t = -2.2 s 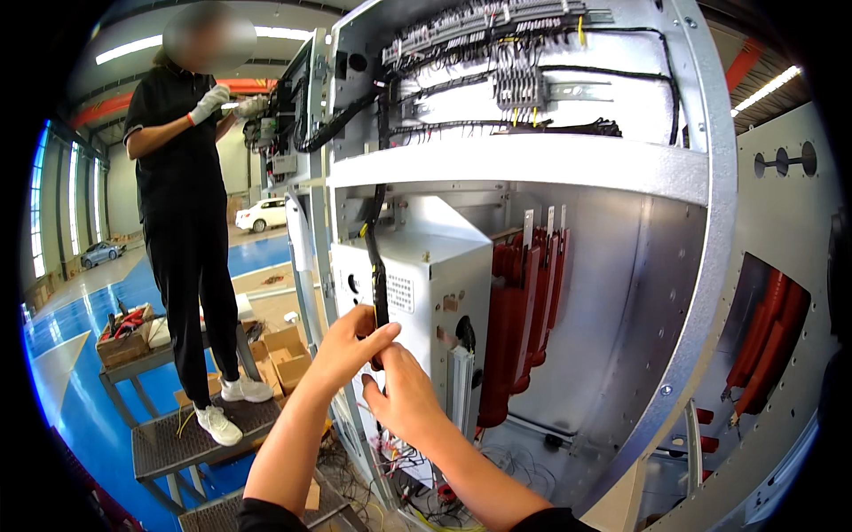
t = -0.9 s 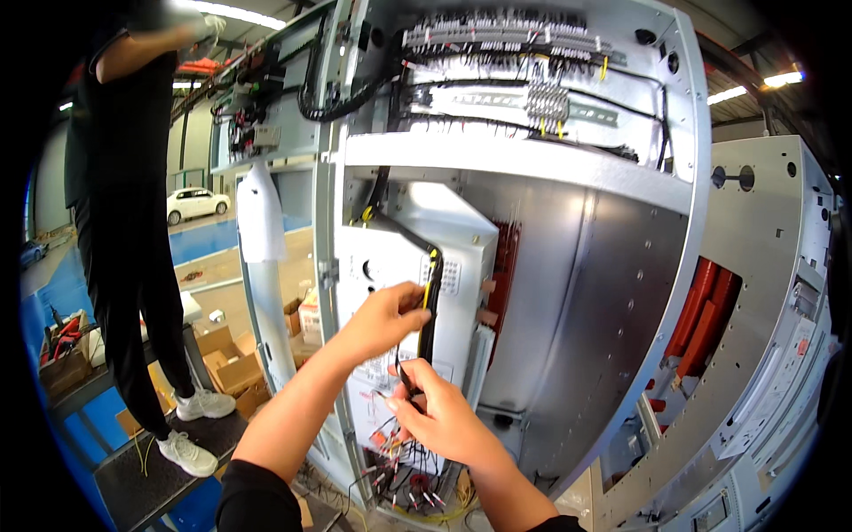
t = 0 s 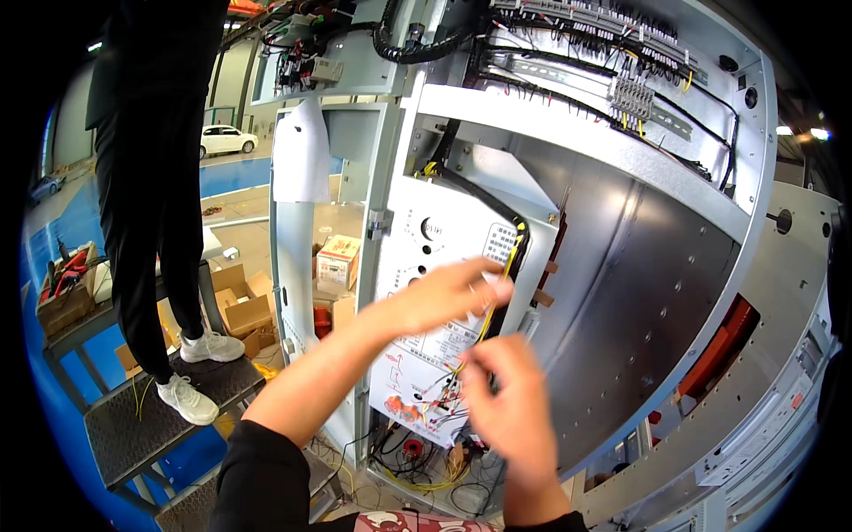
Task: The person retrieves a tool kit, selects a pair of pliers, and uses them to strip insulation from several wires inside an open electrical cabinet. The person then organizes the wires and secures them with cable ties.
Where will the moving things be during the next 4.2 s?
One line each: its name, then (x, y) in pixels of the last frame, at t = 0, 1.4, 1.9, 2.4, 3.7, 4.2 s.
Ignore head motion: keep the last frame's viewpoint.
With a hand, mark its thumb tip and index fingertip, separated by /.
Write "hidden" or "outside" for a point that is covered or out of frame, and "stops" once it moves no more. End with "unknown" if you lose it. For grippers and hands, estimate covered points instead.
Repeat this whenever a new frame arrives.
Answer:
black and yellow wire bundle: (505, 282) (478, 280) (470, 281) (487, 280) (485, 284) (489, 286)
black spiral cable wrap: (485, 348) (478, 355) (482, 281) (496, 329) (478, 269) (483, 269)
left hand: (492, 281)/(493, 274) (455, 270)/(467, 269) (478, 271)/(485, 277) (471, 271)/(471, 273) (470, 276)/(470, 294) (473, 278)/(480, 288)
right hand: (452, 382)/(458, 375) (481, 388)/(483, 373) (531, 342)/(529, 314) (488, 340)/(494, 324) (558, 100)/(557, 92) (565, 94)/(557, 84)

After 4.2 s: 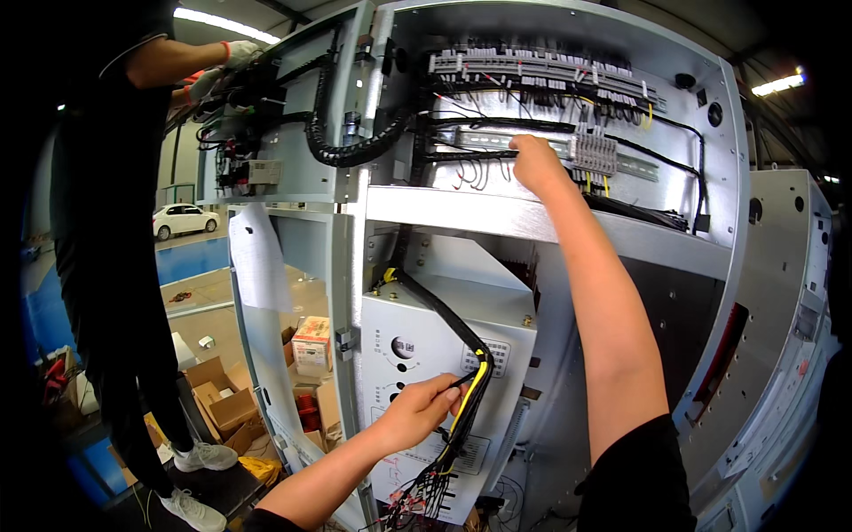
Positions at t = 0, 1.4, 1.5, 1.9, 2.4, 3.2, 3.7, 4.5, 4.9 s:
black and yellow wire bundle: (471, 396) (468, 393) (466, 394) (455, 397) (432, 392) (465, 388) (453, 399) (467, 390) (464, 394)
black spiral cable wrap: (462, 380) (462, 374) (458, 373) (452, 373) (430, 372) (481, 405) (485, 436) (480, 437) (476, 450)
left hand: (453, 392)/(462, 398) (457, 382)/(463, 393) (453, 381)/(463, 389) (445, 374)/(453, 391) (439, 367)/(447, 382) (454, 378)/(461, 370) (467, 399)/(456, 374) (446, 395)/(457, 385) (447, 398)/(458, 390)
right hand: (519, 160)/(509, 149) (505, 173)/(505, 167) (507, 171)/(505, 166) (509, 167)/(507, 162) (485, 202)/(478, 192) (472, 417)/(483, 402) (487, 449)/(491, 438) (486, 449)/(500, 447) (485, 479)/(504, 476)

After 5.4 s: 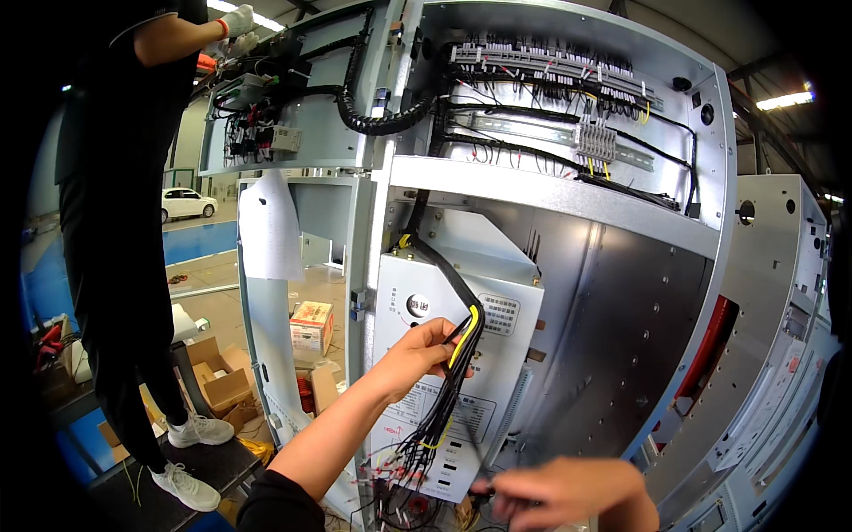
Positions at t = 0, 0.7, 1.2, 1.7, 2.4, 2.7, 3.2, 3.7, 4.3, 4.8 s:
black and yellow wire bundle: (463, 352) (455, 355) (488, 356) (464, 343) (488, 359) (477, 353) (481, 349) (467, 359) (471, 347) (474, 347)
black spiral cable wrap: (457, 331) (513, 350) (493, 426) (420, 329) (485, 382) (435, 309) (546, 306) (550, 382) (445, 371) (507, 349)
left hand: (450, 347)/(458, 343) (442, 370)/(448, 372) (480, 432)/(514, 412) (406, 351)/(407, 346) (499, 339)/(497, 321) (417, 321)/(420, 314) (453, 340)/(458, 326) (462, 327)/(463, 325) (420, 405)/(443, 396) (381, 436)/(415, 424)
right hand: (521, 510)/(500, 488) (522, 373)/(525, 375) outside (473, 343)/(462, 310) (477, 486)/(450, 465) (520, 359)/(515, 331) (561, 321)/(573, 319) (665, 445)/(665, 432) (468, 342)/(459, 329) (499, 331)/(499, 332)

